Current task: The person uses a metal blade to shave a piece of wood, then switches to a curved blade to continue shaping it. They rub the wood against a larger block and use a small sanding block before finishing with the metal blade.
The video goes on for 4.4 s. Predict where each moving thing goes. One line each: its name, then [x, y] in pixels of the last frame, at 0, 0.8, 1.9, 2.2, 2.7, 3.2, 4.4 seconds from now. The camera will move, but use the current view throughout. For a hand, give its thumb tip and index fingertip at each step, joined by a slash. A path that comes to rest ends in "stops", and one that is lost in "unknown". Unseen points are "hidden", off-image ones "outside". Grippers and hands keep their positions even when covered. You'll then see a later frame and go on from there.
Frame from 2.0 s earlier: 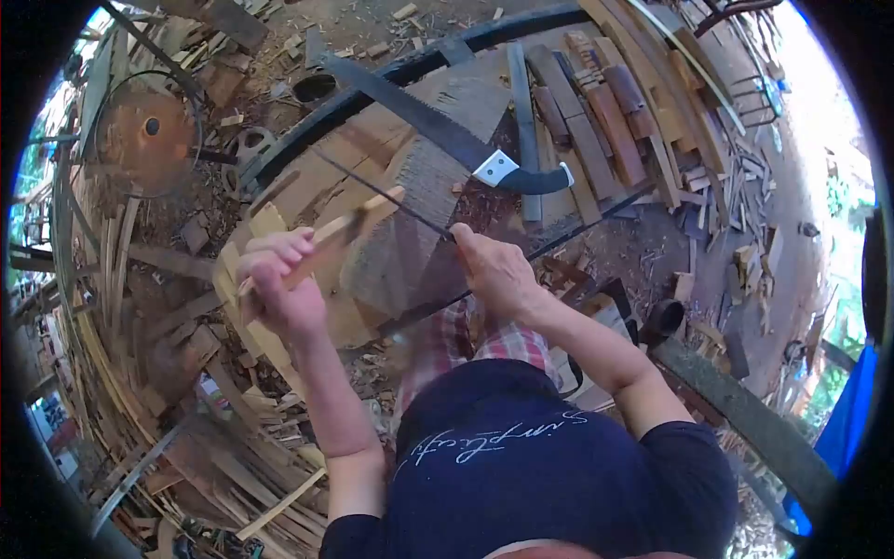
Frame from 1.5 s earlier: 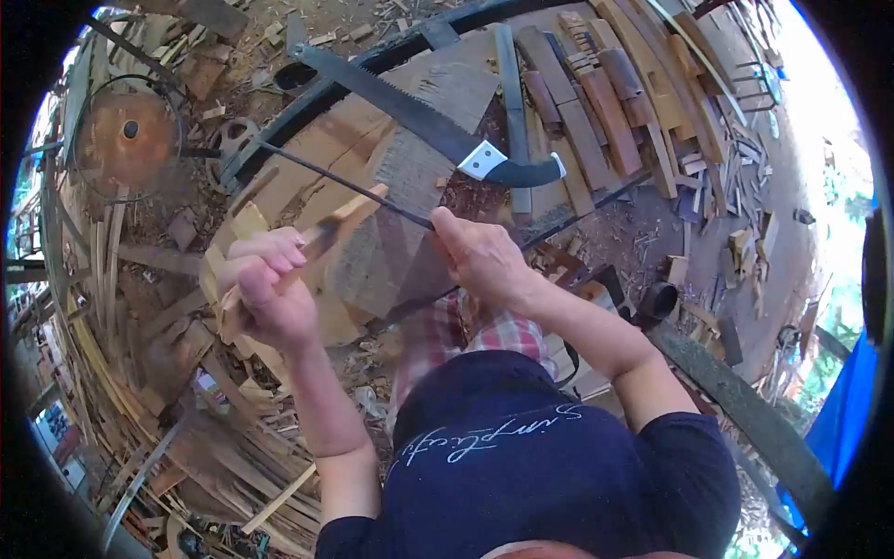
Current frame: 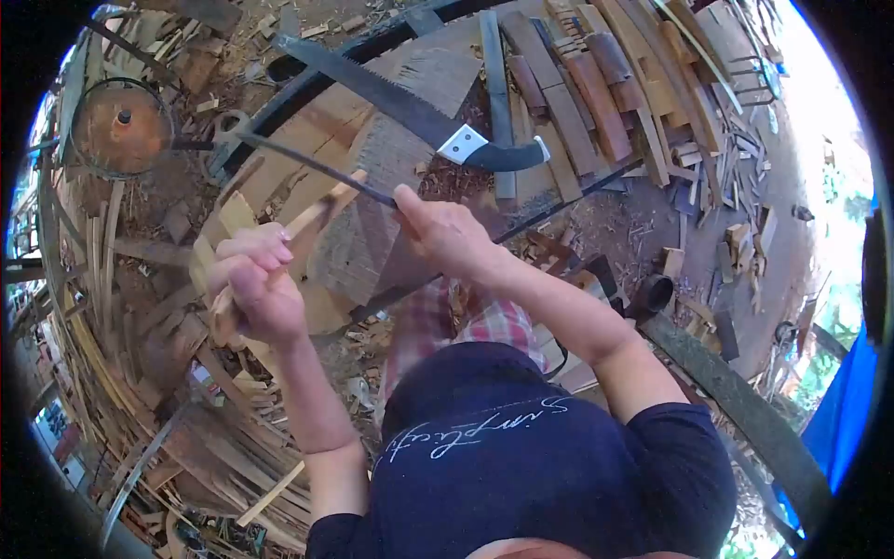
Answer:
long-handled hooked machete: [370, 193] [364, 189] [365, 188] [365, 188] [387, 176] [378, 193] [375, 187]
left hand: [233, 274]/[258, 269] [242, 267]/[266, 266] [247, 263]/[265, 263] [248, 260]/[269, 271] [240, 256]/[258, 257] [239, 268]/[260, 264] [258, 266]/[275, 266]
right hand: [402, 221]/[409, 206] [407, 215]/[407, 201] [409, 217]/[407, 201] [407, 218]/[403, 202] [420, 206]/[422, 194] [419, 224]/[418, 204] [418, 220]/[411, 201]

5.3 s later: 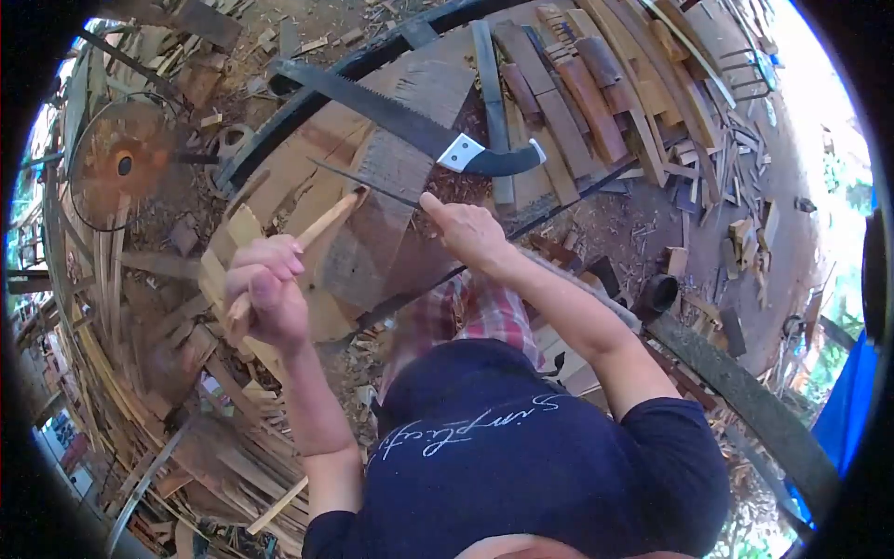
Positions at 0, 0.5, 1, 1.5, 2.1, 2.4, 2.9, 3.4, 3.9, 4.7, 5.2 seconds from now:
light wooden slat: [306, 238] [307, 259] [307, 285] [257, 286] [264, 305] [291, 317] [231, 339] [246, 325] [276, 309] [283, 318] [275, 319]
long-handled hooked machete: [398, 198] [395, 183] [381, 201] [332, 214] [333, 241] [358, 236] [373, 237] [323, 286] [289, 344] [306, 359] [337, 296]
left hand: [257, 281]/[272, 279] [180, 303]/[208, 314] [201, 309]/[222, 309] [267, 263]/[282, 254] [307, 301]/[306, 287] [209, 325]/[220, 314] [175, 330]/[188, 316] [230, 344]/[220, 336] [254, 343]/[245, 341] [266, 347]/[253, 345] [258, 341]/[246, 338]
right hand: [444, 227]/[431, 205] [422, 195]/[413, 219] [408, 227]/[409, 255] [359, 241]/[368, 274] [352, 277]/[365, 278] [373, 274]/[388, 269] [407, 269]/[406, 252] [374, 319]/[366, 298] [352, 362]/[346, 350] [370, 374]/[362, 359] [386, 325]/[387, 311]

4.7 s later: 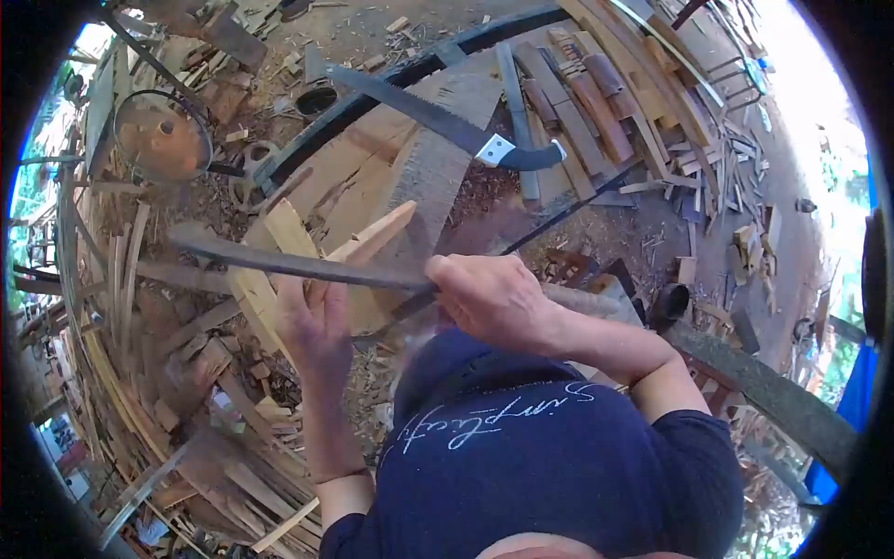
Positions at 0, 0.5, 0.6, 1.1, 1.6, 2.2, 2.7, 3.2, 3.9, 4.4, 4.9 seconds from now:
long-handled hooked machete: [384, 279] [405, 242] [399, 243] [398, 247] [417, 224] [396, 243] [411, 230] [424, 217] [414, 219] [411, 240] [423, 223]
left hand: [336, 279]/[322, 277] [333, 266]/[321, 263] [336, 265]/[324, 264] [340, 265]/[325, 263] [336, 260]/[322, 261] [347, 258]/[333, 256] [337, 262]/[324, 259] [329, 265]/[316, 264] [330, 263]/[317, 259] [341, 269]/[328, 263] [346, 269]/[331, 263]
right hand: [443, 297]/[440, 275] [448, 271]/[451, 256] [448, 274]/[450, 258] [451, 268]/[450, 249] [460, 253]/[456, 236] [451, 264]/[449, 244] [454, 259]/[454, 242] [461, 250]/[463, 234] [454, 250]/[454, 233] [461, 265]/[461, 245] [467, 251]/[465, 233]

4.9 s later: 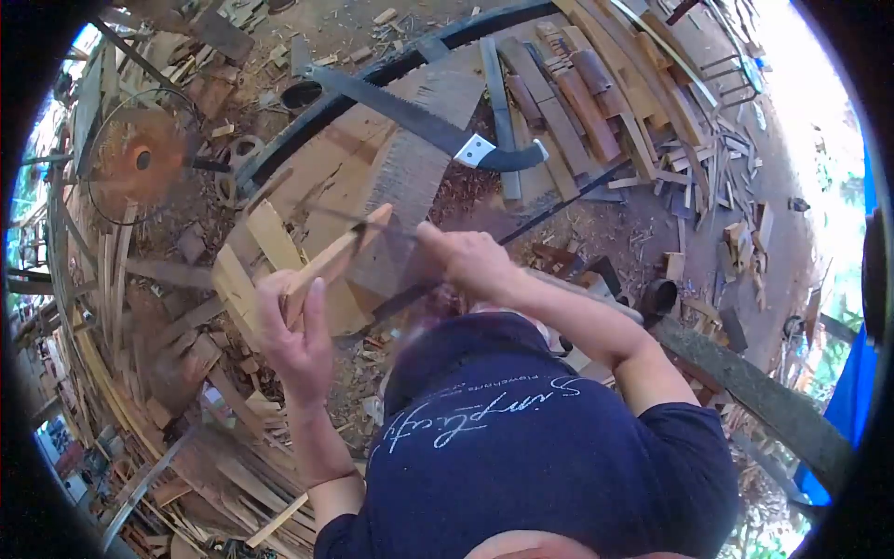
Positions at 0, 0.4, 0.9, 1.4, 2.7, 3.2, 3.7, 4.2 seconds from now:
light wooden slat: [332, 257] [335, 257] [328, 261] [329, 252] [338, 245] [346, 235] [339, 240] [340, 251]
long-handled hooked machete: [395, 232] [394, 243] [415, 222] [393, 243] [395, 243] [414, 207] stops
right hand: [440, 260]/[437, 242] [434, 263]/[433, 250] [453, 254]/[456, 240] [435, 268]/[439, 255] [443, 264]/[434, 250] [453, 235]/[447, 221] [450, 231]/[445, 217] [445, 228]/[443, 210]

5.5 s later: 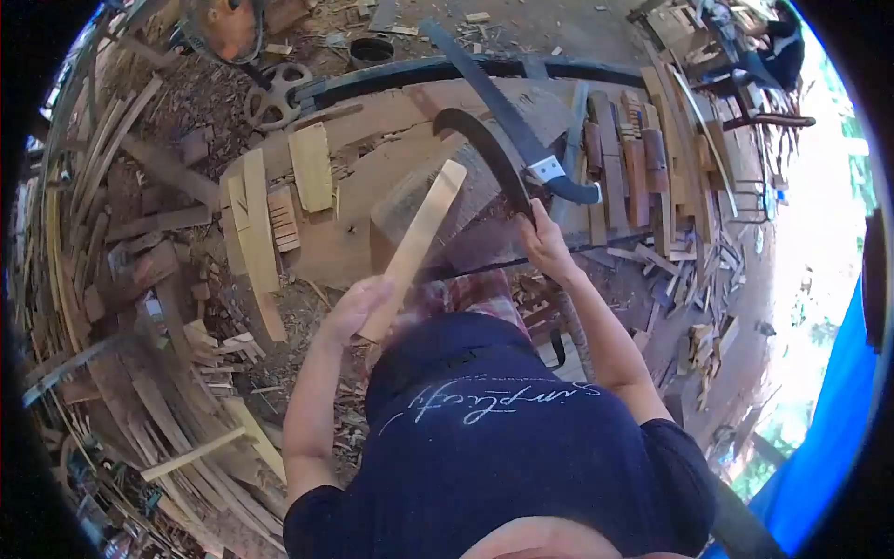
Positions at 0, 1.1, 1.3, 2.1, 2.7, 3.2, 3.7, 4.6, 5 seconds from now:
light wooden slat: [415, 247] [435, 235] [440, 223] [449, 181] [449, 176] [449, 177] [448, 178] [476, 220] [483, 219]
long-handled hooked machete: [510, 179] [525, 198] [543, 201] [665, 177] [679, 135] [678, 146] [677, 156] stops
small dark brown sanding block: [654, 148] [654, 148] [654, 148] [654, 148] [654, 148] [654, 148] [655, 149] [662, 194] [555, 236]
left hand: [388, 282]/[401, 289] [420, 286]/[418, 254] [422, 282]/[402, 234] [461, 246]/[431, 217] [472, 244]/[445, 217] unknown
right hand: [523, 216]/[527, 209] [529, 233]/[526, 236] [545, 234]/[543, 236] [658, 202]/[666, 194] [677, 147]/[684, 139] [670, 144]/[681, 135] [648, 150]/[665, 140] [667, 192]/[673, 172] [555, 258]/[565, 223]

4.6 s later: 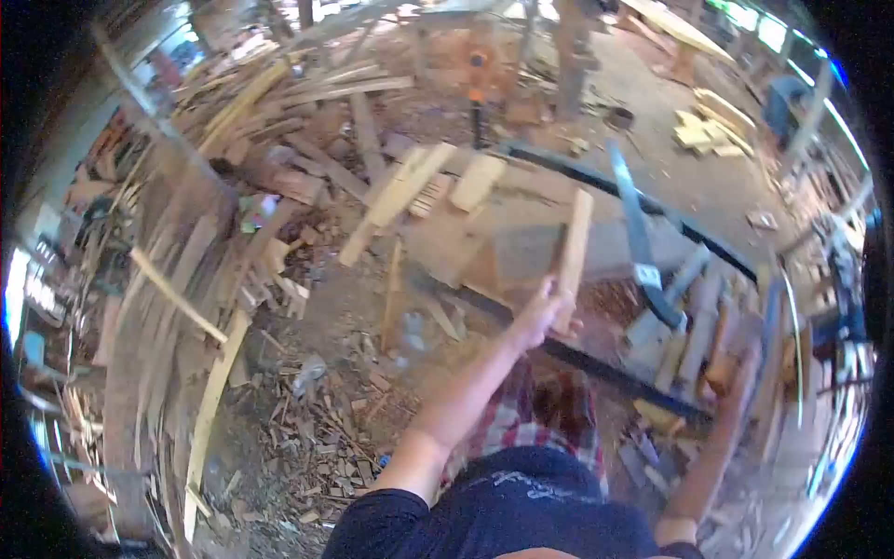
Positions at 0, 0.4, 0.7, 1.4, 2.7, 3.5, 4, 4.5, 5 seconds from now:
light wooden slat: [573, 259] [578, 268] [577, 238] [575, 242] [579, 266] [581, 258] [580, 261] [580, 263] [569, 266]
small dark brown sanding block: [740, 342] [632, 298] [580, 273] [581, 276] [572, 208] [572, 191] [565, 174] [562, 190] [627, 234]
left hand: [568, 294]/[562, 280] [559, 282]/[585, 295] [559, 278]/[588, 284] [552, 285]/[582, 287] [564, 288]/[593, 303] [565, 289]/[595, 308] [565, 289]/[592, 308] [564, 288]/[591, 304] [555, 291]/[575, 309]
right hand: [745, 326]/[756, 316] [624, 309]/[646, 276] [574, 285]/[576, 252] [576, 272]/[577, 242] [567, 220]/[562, 192] [571, 201]/[570, 173] [566, 184]/[564, 162] [562, 203]/[558, 176] [623, 211]/[635, 200]

